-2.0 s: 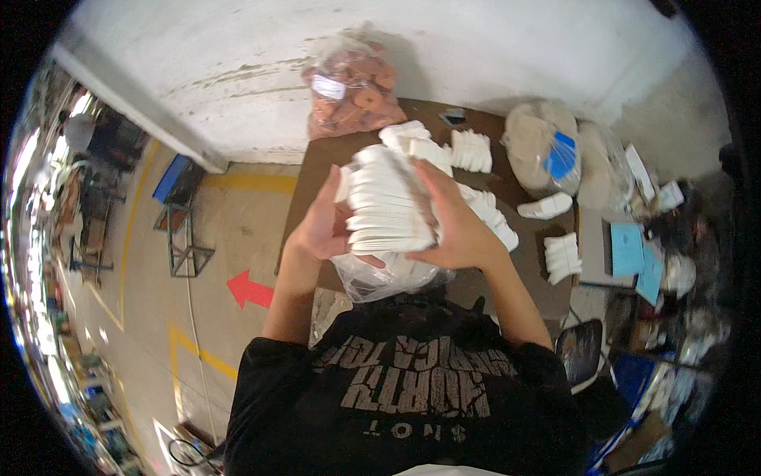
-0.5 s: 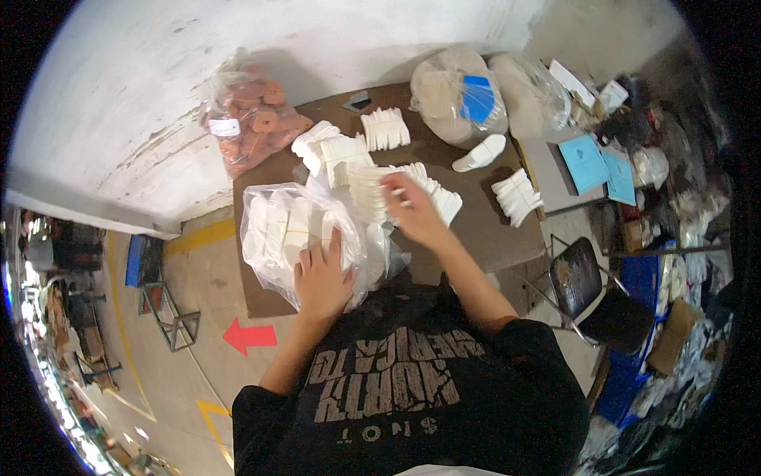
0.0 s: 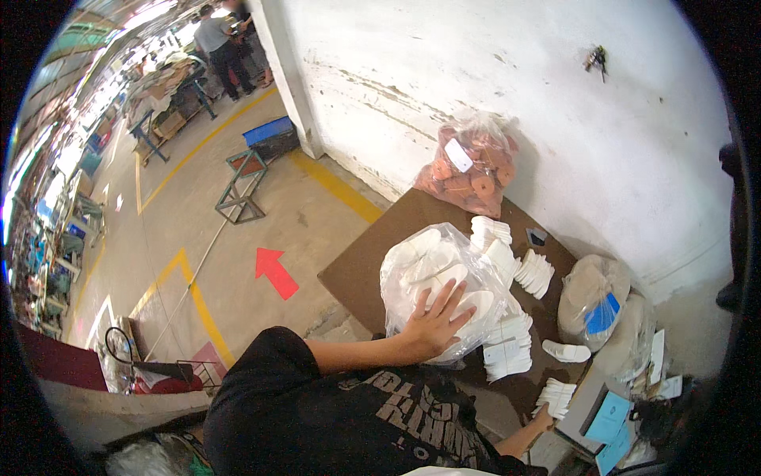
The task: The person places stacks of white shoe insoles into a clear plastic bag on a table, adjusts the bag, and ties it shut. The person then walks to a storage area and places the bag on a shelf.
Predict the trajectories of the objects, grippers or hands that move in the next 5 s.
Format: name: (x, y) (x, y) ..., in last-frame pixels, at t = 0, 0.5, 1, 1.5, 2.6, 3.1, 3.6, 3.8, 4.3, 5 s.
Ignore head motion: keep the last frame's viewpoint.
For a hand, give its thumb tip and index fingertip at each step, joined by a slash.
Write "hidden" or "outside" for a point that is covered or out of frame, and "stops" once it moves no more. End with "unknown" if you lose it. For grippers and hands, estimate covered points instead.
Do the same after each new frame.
clear plastic bag: (440, 289) (436, 290) (435, 291) (426, 293) (426, 294) (422, 294) (427, 292) (428, 293) (427, 294) (429, 300)
banded stack of white insoles: (555, 399) (547, 400) (572, 372) (496, 305) (460, 327) (456, 329) (473, 319) (475, 317) (474, 311) (479, 313)
left hand: (452, 337)/(472, 307) (457, 318)/(454, 298) (452, 324)/(465, 316) (446, 280)/(461, 294) (455, 287)/(465, 288) (470, 296)/(474, 292) (460, 339)/(492, 301) (458, 343)/(495, 309) (459, 332)/(493, 292) (466, 337)/(498, 307)
right hand: (543, 406)/(547, 409) (547, 402)/(548, 402) (565, 386)/(564, 368) (479, 323)/(477, 304) (497, 325)/(500, 307) (491, 328)/(488, 307) (479, 332)/(474, 334) (483, 334)/(482, 339) (465, 342)/(459, 348) (457, 361)/(444, 371)

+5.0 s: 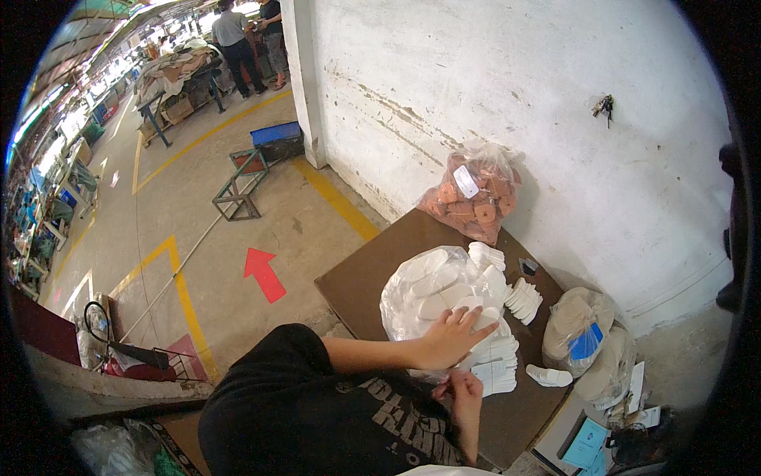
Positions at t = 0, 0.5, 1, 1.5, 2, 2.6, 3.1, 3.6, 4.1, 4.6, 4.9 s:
clear plastic bag: (435, 309) (444, 314) (445, 306) (450, 308) (444, 308) (442, 303) (449, 317) (451, 314) (421, 308) (443, 297) (449, 298)
banded stack of white insoles: (483, 324) (476, 334) (472, 323) (467, 315) (467, 312) (473, 341) stops
banded stack of white insoles: (548, 376) (548, 376) (548, 376) (548, 376) (548, 376) (548, 376) (548, 376) (548, 376) (545, 376) (541, 384) (566, 365)
left hand: (464, 349)/(497, 322) (462, 367)/(492, 334) (458, 359)/(490, 331) (433, 355)/(477, 339) (438, 361)/(459, 361) (442, 348)/(458, 344) (413, 255)/(433, 241) (366, 252)/(393, 256) (359, 263)/(377, 246) (381, 256)/(407, 233) (372, 263)/(409, 230)
right hand: (454, 371)/(442, 380) (494, 349)/(486, 365) (509, 335)/(502, 329) (488, 353)/(475, 364) (468, 363)/(464, 359) (455, 353)/(455, 371) (500, 352)/(496, 366) (512, 371)/(505, 360) (548, 372)/(548, 394) (551, 377)/(549, 384) (572, 371)/(586, 367)

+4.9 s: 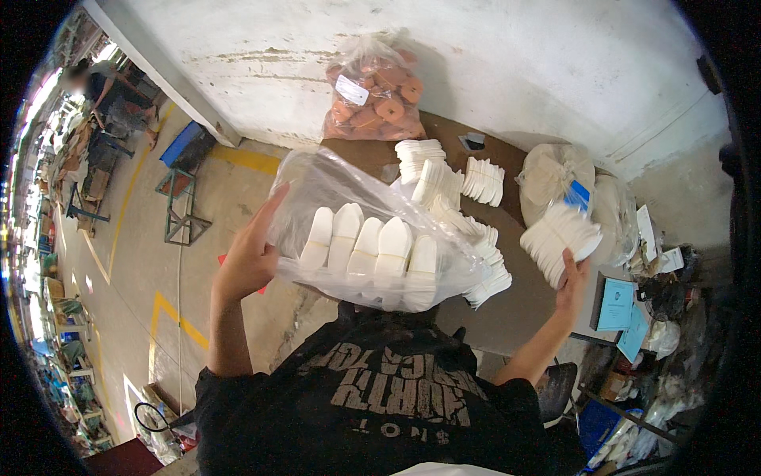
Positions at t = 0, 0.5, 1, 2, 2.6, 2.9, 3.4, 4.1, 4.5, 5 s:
clear plastic bag: (371, 238) (366, 262) (348, 249) (346, 234) (351, 249) (355, 244) (341, 241) (353, 232) (354, 239) (359, 237)
banded stack of white insoles: (559, 242) (291, 246) (298, 238) (293, 213) (301, 210) (299, 214) (288, 211) (300, 182) (298, 183) (306, 178)
banded stack of white insoles: (438, 184) (438, 184) (438, 184) (436, 188) (451, 149) (451, 103) (327, 255) (328, 199) (315, 204) (322, 202)
left hand: (268, 247)/(286, 191) (281, 244)/(271, 185) (267, 244)/(273, 184) (278, 230)/(290, 204) (318, 240)/(314, 207) (315, 242)/(313, 207) (260, 213)/(289, 203) (288, 215)/(288, 189) (303, 243)/(308, 205) (314, 236)/(316, 205)
right hand: (567, 250)/(583, 238) (352, 227)/(300, 200) (322, 249)/(282, 239) (446, 189)/(449, 194) (469, 144)/(467, 139) (480, 120)/(482, 90) (357, 247)/(317, 238) (321, 247)/(300, 232) (462, 146)/(475, 136) (480, 193)/(486, 194)

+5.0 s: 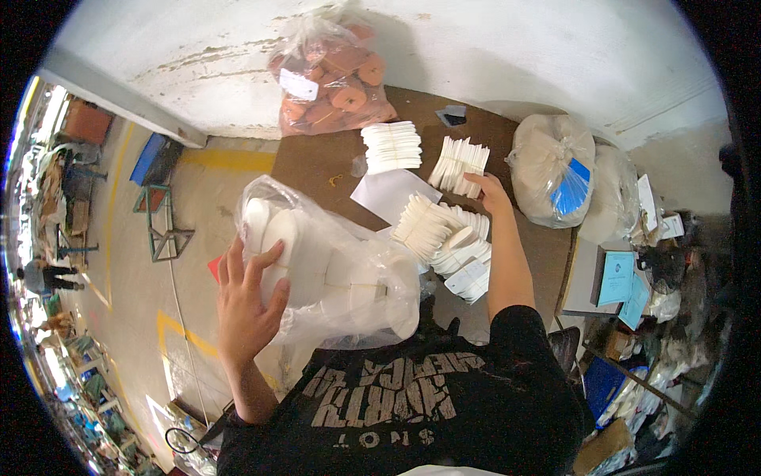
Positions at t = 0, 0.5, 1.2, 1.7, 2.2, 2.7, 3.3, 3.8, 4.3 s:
clear plastic bag: (331, 271) (332, 280) (333, 299) (333, 280) (335, 279) (331, 281) (280, 259) (318, 301) (329, 289)
banded stack of white insoles: (254, 226) (253, 252) (251, 283) (254, 273) hidden hidden hidden hidden (235, 363)
banded stack of white insoles: (282, 240) (297, 259) (286, 277) (290, 264) (287, 251) (287, 244) hidden hidden (269, 313)
banded stack of white insoles: (459, 165) (452, 162) (322, 292) (323, 280) (319, 267) (318, 268) hidden hidden hidden
banded stack of white insoles: (391, 146) (391, 146) (391, 146) (391, 146) (386, 148) (386, 151) (366, 272) (346, 294) (354, 293)
left hand: (280, 284)/(275, 248) (294, 289)/(287, 256) (302, 299)/(288, 258) (324, 309)/(324, 265) (309, 300)/(311, 281) (310, 294)/(311, 283) (309, 273)/(314, 258) (338, 307)/(327, 252) (374, 271)/(365, 219)
right hand: (466, 173)/(472, 170) (479, 199)/(487, 136) (316, 337)/(334, 275) (395, 373)/(396, 354) (395, 175)/(397, 129) (404, 178)/(391, 125) (421, 310)/(345, 260) (349, 319)/(374, 268) (402, 294)/(382, 249)

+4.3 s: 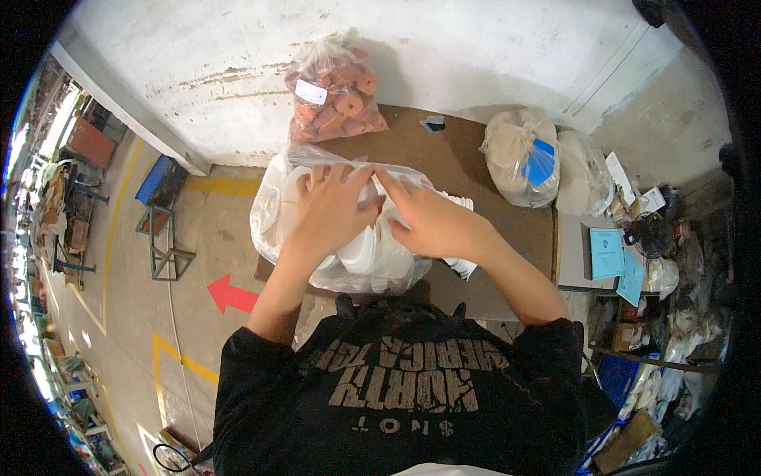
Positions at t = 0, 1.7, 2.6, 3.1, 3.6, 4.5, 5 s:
clear plastic bag: (339, 224) (351, 267) (340, 239) (341, 228) (335, 216) (341, 221) (347, 225)
banded stack of white insoles: (359, 232) hidden hidden hidden (394, 213) stops
banded stack of white insoles: hidden (364, 183) (359, 191) (373, 202) (387, 180) (406, 213) (406, 213)
left hand: (376, 202)/(368, 163) (249, 152)/(299, 143) (340, 237)/(322, 137) (355, 253)/(357, 166) (406, 232)/(388, 174) (383, 249)/(382, 230) (235, 194)/(226, 202)
right hand: (401, 219)/(382, 182) (435, 229)/(406, 127) (413, 165)/(414, 187) (414, 152)/(414, 162) (413, 212)/(425, 214) (420, 192)/(433, 214) (466, 209)/(480, 225)

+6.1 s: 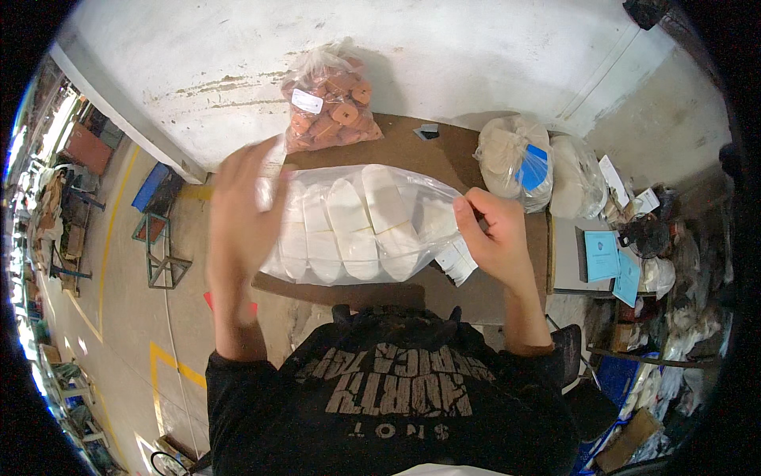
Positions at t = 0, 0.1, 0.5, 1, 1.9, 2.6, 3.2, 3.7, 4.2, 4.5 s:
clear plastic bag: (354, 224) (344, 222) (337, 224) (349, 205) (339, 198) (336, 202) (324, 205) (313, 203) (300, 207) (288, 227)
banded stack of white insoles: (443, 236) (443, 236) (443, 236) (443, 236) (443, 236) (443, 230) (446, 226) (442, 236) (471, 84) (328, 162)
left hand: (283, 173)/(270, 142) (355, 183)/(352, 147) (373, 196)/(377, 179) (287, 150)/(284, 148) (250, 144)/(246, 150) (266, 209)/(268, 185) (319, 263)/(313, 250) (321, 271)/(315, 249) (317, 271)/(308, 264) (315, 280)/(308, 274)
right hand: (454, 202)/(470, 217) (449, 197)/(462, 212) (446, 188)/(448, 204) (355, 263)/(343, 231) (443, 203)/(432, 201) (448, 199)/(455, 193) (450, 205)/(451, 203) (450, 218)/(447, 208) (503, 104)/(511, 77) (393, 147)/(362, 109)

